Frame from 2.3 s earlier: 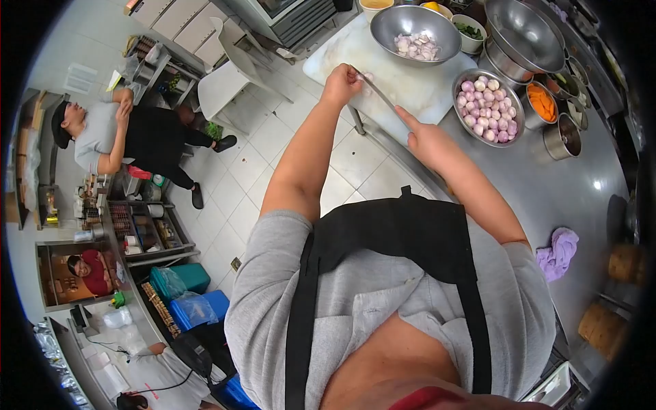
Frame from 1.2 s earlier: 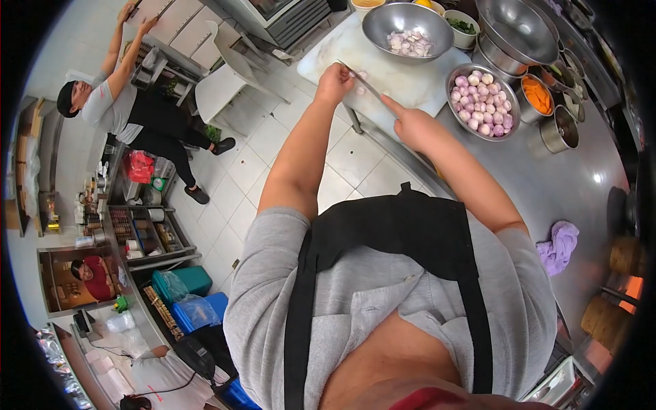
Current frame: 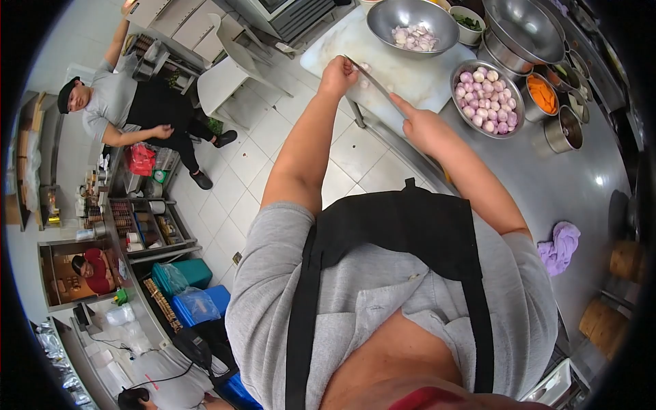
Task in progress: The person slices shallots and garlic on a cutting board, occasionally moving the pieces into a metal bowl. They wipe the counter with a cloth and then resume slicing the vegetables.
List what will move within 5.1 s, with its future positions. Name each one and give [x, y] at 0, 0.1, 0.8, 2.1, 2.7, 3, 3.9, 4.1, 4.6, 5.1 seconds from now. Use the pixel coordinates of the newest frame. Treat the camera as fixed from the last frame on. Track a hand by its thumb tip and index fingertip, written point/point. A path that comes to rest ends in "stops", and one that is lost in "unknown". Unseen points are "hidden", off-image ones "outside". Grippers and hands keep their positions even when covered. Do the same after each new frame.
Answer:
chef's knife with yellow handle: [393, 102] [390, 100] [395, 103] [411, 115] [424, 127] [412, 135] [396, 130] [395, 131] [393, 136] [418, 132]
left hand: [356, 70]/[350, 64] [357, 70]/[350, 64] [356, 71]/[350, 64] [357, 70]/[354, 63] [364, 77]/[357, 72] [363, 75]/[357, 75] [367, 78]/[351, 76] [367, 77]/[350, 76] [363, 74]/[354, 70] [355, 75]/[356, 71]
right hand: [410, 120]/[393, 90] [407, 117]/[390, 88] [414, 121]/[398, 92] [422, 129]/[412, 101] [436, 143]/[428, 116] [424, 143]/[414, 122] [406, 134]/[400, 114] [402, 136]/[397, 115] [403, 141]/[397, 120] [426, 138]/[421, 113]

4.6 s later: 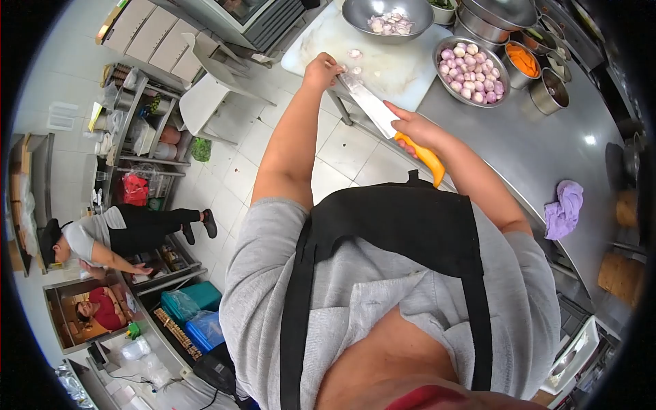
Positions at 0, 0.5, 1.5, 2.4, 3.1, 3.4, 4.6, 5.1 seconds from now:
chef's knife with yellow handle: [386, 121] [411, 113] [392, 118] [395, 120] [388, 115] [383, 115] [400, 114] [392, 117]
right hand: [397, 124]/[388, 104] [419, 117]/[410, 94] [409, 127]/[393, 103] [405, 124]/[397, 106] [400, 122]/[391, 104] [392, 120]/[384, 101] [411, 120]/[402, 101] [403, 122]/[393, 105]

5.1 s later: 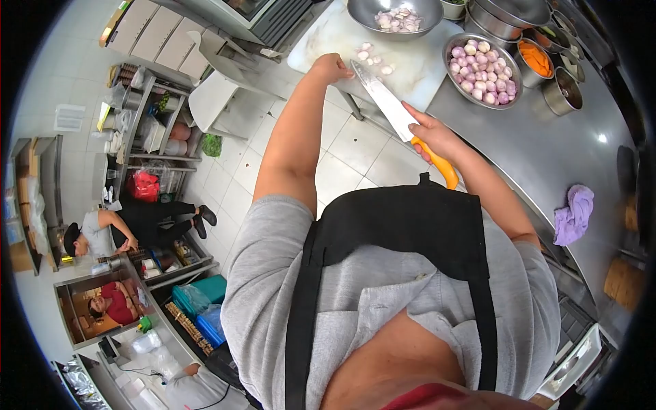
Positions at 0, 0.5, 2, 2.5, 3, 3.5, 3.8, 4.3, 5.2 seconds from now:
chef's knife with yellow handle: [401, 119] [399, 118] [413, 95] [457, 127] [407, 110] [376, 107] [372, 109] [410, 69] [578, 124]
peeled shallot: [352, 75] [352, 75] hidden [370, 60] [382, 67] hidden hidden hidden [405, 19]
left hand: [354, 73]/[340, 68] [354, 73]/[339, 69] [382, 72]/[397, 62] [356, 48]/[360, 40] [370, 51]/[372, 50] [370, 53]/[349, 41] [351, 53]/[344, 45] outside outside
right hand: [411, 125]/[402, 105] [410, 126]/[402, 106] [435, 115]/[421, 91] [468, 146]/[461, 122] [411, 120]/[415, 98] [381, 110]/[380, 87] [378, 112]/[375, 88] [418, 78]/[408, 48] [581, 148]/[586, 114]

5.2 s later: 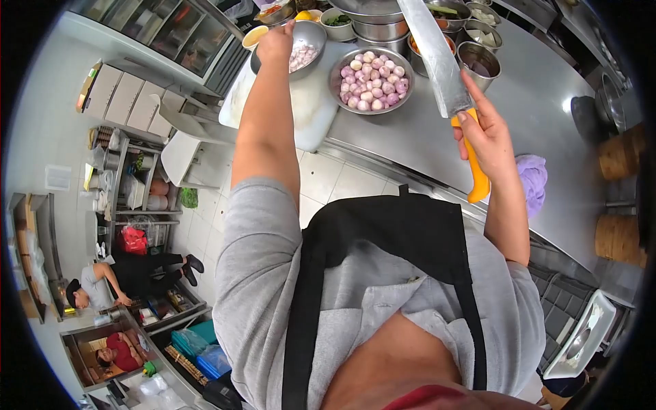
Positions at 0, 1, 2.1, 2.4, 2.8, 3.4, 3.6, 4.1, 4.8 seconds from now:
chef's knife with yellow handle: [451, 90] [373, 122] [307, 131] [301, 135] [300, 134] [296, 130] [297, 130] [295, 126] [290, 125]
peeled shallot: hidden [282, 90] [269, 115] stops
left hand: [294, 26]/[286, 29] [278, 94]/[280, 79] [272, 114]/[264, 111] stops
right hand: [461, 114]/[462, 74] [385, 141]/[377, 129] [325, 146]/[307, 121] [324, 151]/[303, 129] [324, 150]/[303, 129] [323, 149]/[298, 127] [321, 146]/[297, 124] [315, 140]/[291, 120] [309, 137]/[285, 118]

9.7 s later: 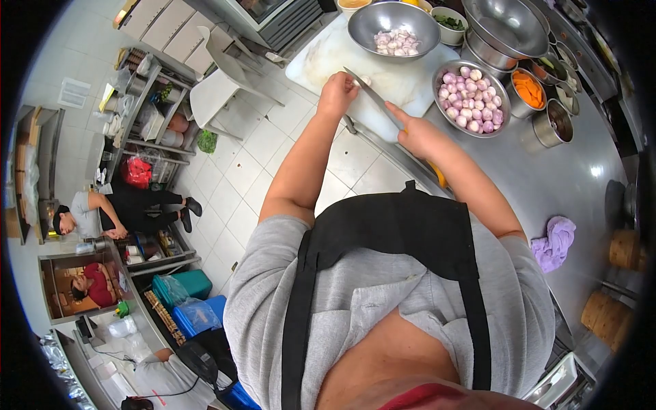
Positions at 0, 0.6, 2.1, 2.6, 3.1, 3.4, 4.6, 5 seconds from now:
chef's knife with yellow handle: [392, 114] [388, 108] [387, 106] [394, 112] [404, 127] [414, 131] [398, 138] [389, 136]
right hand: [404, 132]/[387, 98] [407, 131]/[389, 96] [404, 129]/[389, 96] [407, 130]/[393, 98] [411, 138]/[406, 111] [421, 141]/[415, 117] [407, 145]/[401, 122] [396, 142]/[391, 119]

